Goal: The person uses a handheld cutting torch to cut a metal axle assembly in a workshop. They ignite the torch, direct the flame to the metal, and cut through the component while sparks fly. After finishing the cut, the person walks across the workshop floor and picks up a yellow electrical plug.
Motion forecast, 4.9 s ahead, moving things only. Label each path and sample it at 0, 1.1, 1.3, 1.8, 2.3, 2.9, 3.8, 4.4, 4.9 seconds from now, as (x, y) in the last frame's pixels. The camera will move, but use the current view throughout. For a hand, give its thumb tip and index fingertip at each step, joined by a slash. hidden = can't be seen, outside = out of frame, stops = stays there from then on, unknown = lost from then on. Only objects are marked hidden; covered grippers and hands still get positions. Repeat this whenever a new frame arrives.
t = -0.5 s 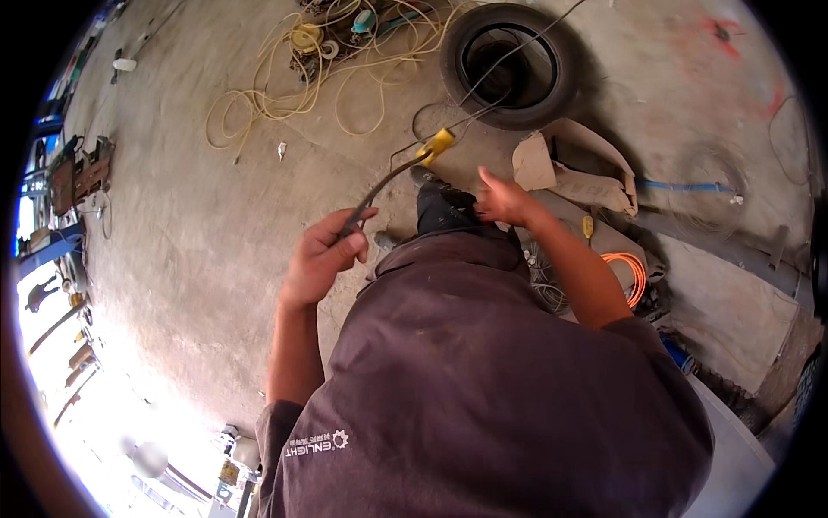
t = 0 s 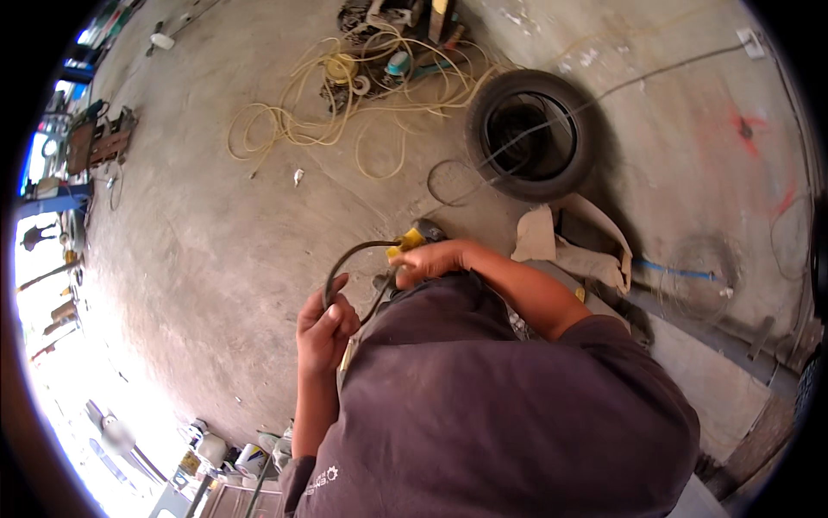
black extension cord with yellow plug: (409, 241) (213, 475) (233, 448) (159, 359) (183, 419) (151, 385) (118, 385) (104, 376) (91, 370)
left hand: (339, 310)/(344, 276) (221, 469)/(217, 464) (247, 453)/(244, 451) (253, 402)/(249, 401) (194, 416)/(191, 415) (157, 404)/(155, 402) (128, 398)/(127, 397) (114, 385)/(113, 385) (98, 375)/(98, 375)
right hand: (401, 281)/(392, 265) (315, 206)/(330, 203) (204, 242)/(216, 235) (138, 350)/(140, 342) (152, 297)/(155, 290) (120, 318)/(120, 317) (110, 328)/(111, 328) (86, 342)/(87, 340) (91, 326)/(93, 324)

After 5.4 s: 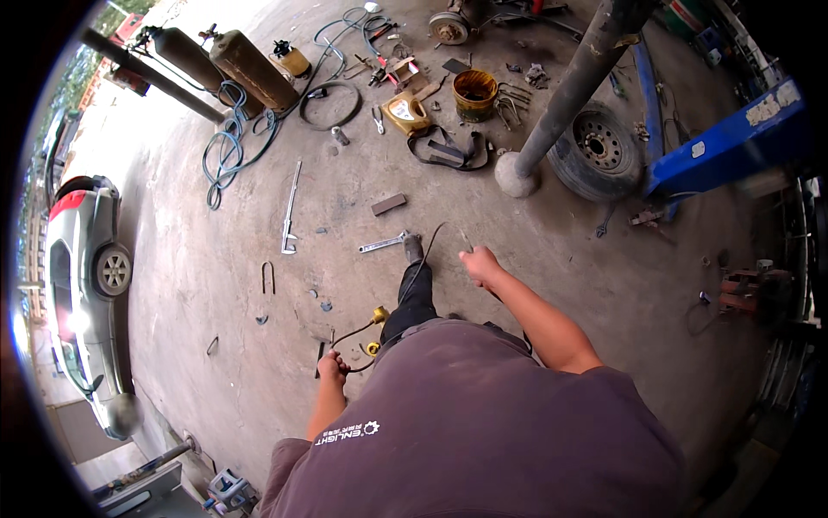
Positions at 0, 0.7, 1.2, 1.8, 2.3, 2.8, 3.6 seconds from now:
black extension cord with yellow plug: (379, 315) (322, 156) (382, 63) outside outside outside outside
left hand: (331, 347)/(337, 351) (309, 176)/(309, 176) (352, 55)/(354, 57) outside (358, 75)/(353, 79) (372, 53)/(367, 53) (515, 160)/(510, 158)
right hand: (465, 255)/(469, 264) (525, 194)/(531, 202) (482, 147)/(483, 159) (382, 33)/(385, 41) (397, 82)/(406, 90) (363, 210)/(363, 209) (409, 266)/(410, 269)

